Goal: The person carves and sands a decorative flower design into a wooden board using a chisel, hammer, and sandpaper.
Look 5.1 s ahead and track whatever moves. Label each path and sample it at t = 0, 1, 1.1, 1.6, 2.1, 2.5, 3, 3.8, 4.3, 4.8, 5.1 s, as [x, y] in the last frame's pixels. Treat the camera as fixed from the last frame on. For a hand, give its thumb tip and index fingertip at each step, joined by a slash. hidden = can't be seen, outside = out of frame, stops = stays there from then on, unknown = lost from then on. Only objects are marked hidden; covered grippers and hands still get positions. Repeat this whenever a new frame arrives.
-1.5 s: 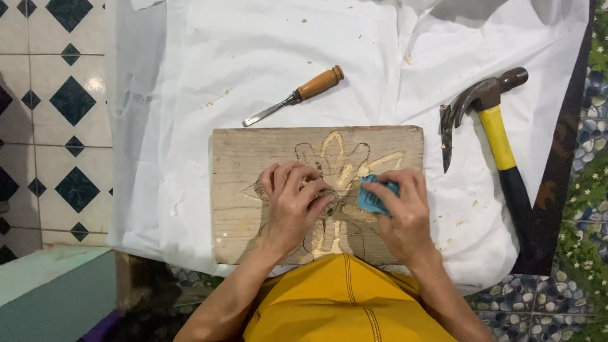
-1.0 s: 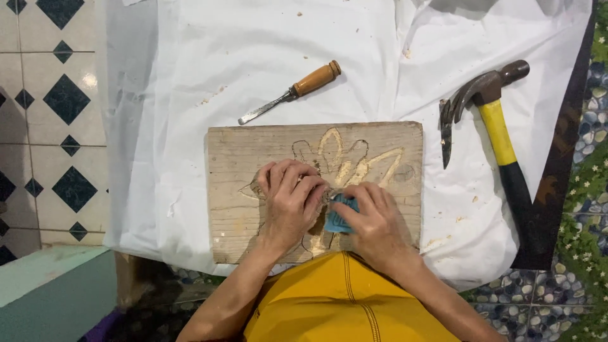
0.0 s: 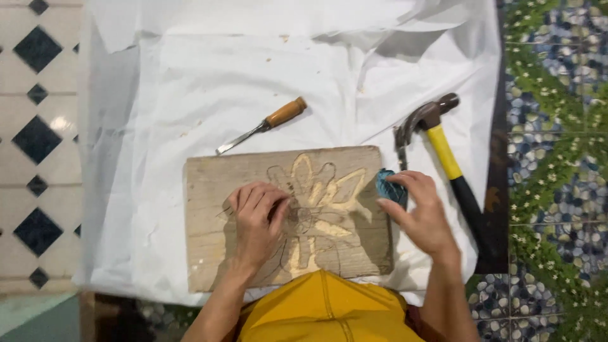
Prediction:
claw hammer with yellow and black handle: [452, 171] [452, 171] [452, 171] [452, 171] [452, 171] [452, 171] [456, 172] [466, 125] stops
large white cloth: [295, 128] [295, 128] [295, 128] [295, 128] [295, 128] [295, 128] [295, 128] [295, 128] [295, 128] [282, 123] [281, 124]
left hand: [291, 196]/[289, 196] [281, 190]/[280, 190] [280, 191]/[279, 191] [283, 193]/[281, 194] [285, 193]/[281, 195] [286, 193]/[282, 194] [285, 192]/[281, 193] [284, 187]/[281, 186] [282, 190]/[281, 186] [302, 159]/[294, 143] [343, 143]/[325, 133]
right hand: [380, 202]/[387, 180] [404, 160]/[410, 159] [408, 162]/[413, 160] [403, 159]/[410, 157] [404, 158]/[411, 155] [401, 160]/[406, 156] [410, 130]/[415, 138] [428, 67]/[435, 71] [482, 123]/[500, 123] [472, 116]/[484, 119] [472, 108]/[482, 109]

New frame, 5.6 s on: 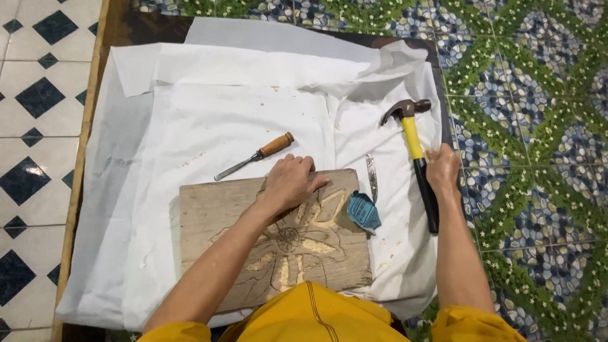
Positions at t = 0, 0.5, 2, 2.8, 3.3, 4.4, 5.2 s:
wooden board with carved flower: [274, 241] [273, 241] [278, 231] [281, 227] [280, 222] [302, 214] [288, 228]
large white cloth: [269, 165] [272, 164] [271, 157] [276, 151] [272, 146] [287, 134] [278, 150]
left hand: [326, 180]/[309, 174] [322, 177]/[305, 175] [179, 131]/[172, 130] [178, 116]/[173, 115] [172, 115]/[167, 120] [137, 216]/[130, 213] [201, 161]/[186, 148]
right hand: [430, 151]/[435, 155] [435, 147]/[444, 156] [342, 208]/[356, 192] [337, 158]/[338, 156] [329, 145]/[338, 155] [357, 140]/[360, 144] [339, 154]/[344, 160]

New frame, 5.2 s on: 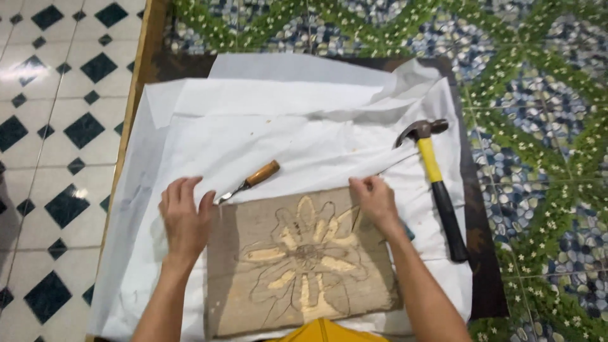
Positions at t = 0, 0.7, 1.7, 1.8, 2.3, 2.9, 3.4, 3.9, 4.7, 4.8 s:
claw hammer with yellow and black handle: [436, 181] [436, 181] [436, 181] [436, 181] [436, 181] [436, 181] [438, 190] [474, 172] [456, 182] [463, 180]
wooden board with carved flower: [299, 258] [306, 265] [313, 266] [314, 264] [318, 264] [317, 252] [317, 272] stops
large white cloth: [290, 181] [296, 180] [300, 175] [303, 176] [301, 176] [307, 172] [307, 172] [298, 171] [300, 188] [300, 188]
left hand: [216, 191]/[202, 179] [221, 108]/[218, 106] [223, 78]/[212, 49] [231, 101]/[210, 83] [214, 103]/[210, 103] [217, 105]/[217, 92] [269, 142]/[266, 127] [371, 116]/[351, 113] [287, 119]/[277, 101] [266, 149]/[257, 131]
right hand: [349, 182]/[356, 188] [361, 187]/[365, 198] [366, 189]/[370, 200] [369, 189]/[372, 199] [374, 190]/[378, 201] [378, 183]/[381, 190] [433, 158]/[452, 159] [468, 146]/[476, 155] [441, 151]/[454, 153] [447, 156]/[460, 156]

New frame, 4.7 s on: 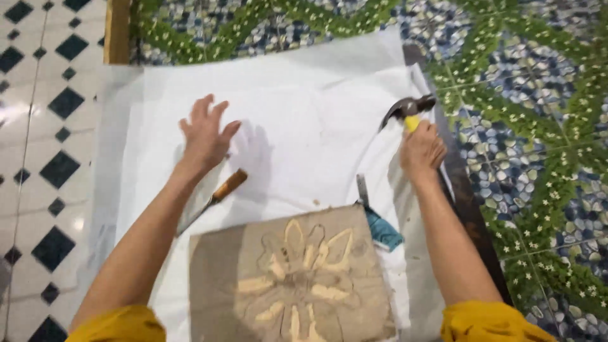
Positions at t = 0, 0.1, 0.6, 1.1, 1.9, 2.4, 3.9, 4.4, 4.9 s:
blue sandpaper piece: [383, 229] [383, 229] [383, 229] [383, 229] [371, 229] [370, 170] stops
claw hammer with yellow and black handle: [426, 161] [431, 159] [411, 159] stops
wooden board with carved flower: [288, 284] [288, 284] [280, 288] [270, 290] [265, 291] stops
left hand: [239, 124]/[226, 105] [220, 159]/[207, 141] [206, 316]/[182, 297] [205, 315]/[178, 297] [203, 316]/[176, 298] [202, 316]/[173, 298] [220, 301]/[192, 287] [221, 300]/[192, 284] [224, 306]/[197, 291]
right hand: [407, 131]/[420, 132] [413, 136]/[426, 134] [355, 186]/[371, 190] [379, 168]/[378, 156] [388, 213]/[391, 215] [396, 167]/[431, 144] [336, 175]/[341, 171] [341, 172]/[362, 173] [348, 172]/[353, 173]

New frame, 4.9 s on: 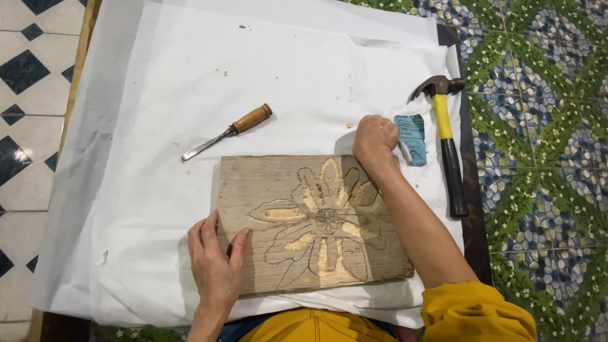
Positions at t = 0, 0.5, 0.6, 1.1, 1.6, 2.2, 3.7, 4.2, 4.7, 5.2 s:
thin flat metal carving blade: hidden hidden [391, 112] [354, 171] [380, 193] [374, 216] [372, 243] [373, 249] [372, 251] [370, 256]
left hand: [246, 233]/[215, 214] [251, 239]/[221, 219] [253, 238]/[222, 218] [348, 206]/[328, 171] [351, 192]/[343, 191] [318, 157]/[310, 159] [317, 158]/[307, 161] stops
right hand: [372, 133]/[377, 136] [373, 108]/[379, 112] [375, 94]/[386, 97] [381, 147]/[377, 146] [370, 192]/[363, 187] [357, 226]/[356, 218] [351, 238]/[356, 235] [351, 244]/[354, 248] [352, 243]/[352, 251] [351, 248]/[352, 255]

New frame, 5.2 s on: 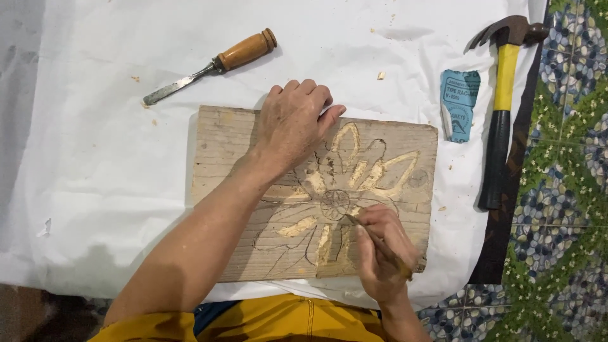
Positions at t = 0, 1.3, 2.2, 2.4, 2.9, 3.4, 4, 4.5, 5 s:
thin flat metal carving blade: [380, 245] [378, 243] [393, 220] [388, 223] [399, 219] [390, 219] [395, 217] [391, 218] [389, 217]
left hand: [341, 106]/[324, 108] [346, 101]/[331, 104] [328, 117]/[319, 113] stops
right hand: [358, 229]/[358, 238] [354, 227]/[357, 228] [368, 208]/[373, 201] [364, 211]/[366, 205] [376, 205]/[382, 201] [364, 210]/[370, 205] [372, 207]/[379, 203] [367, 207]/[372, 203] [365, 206]/[371, 201]

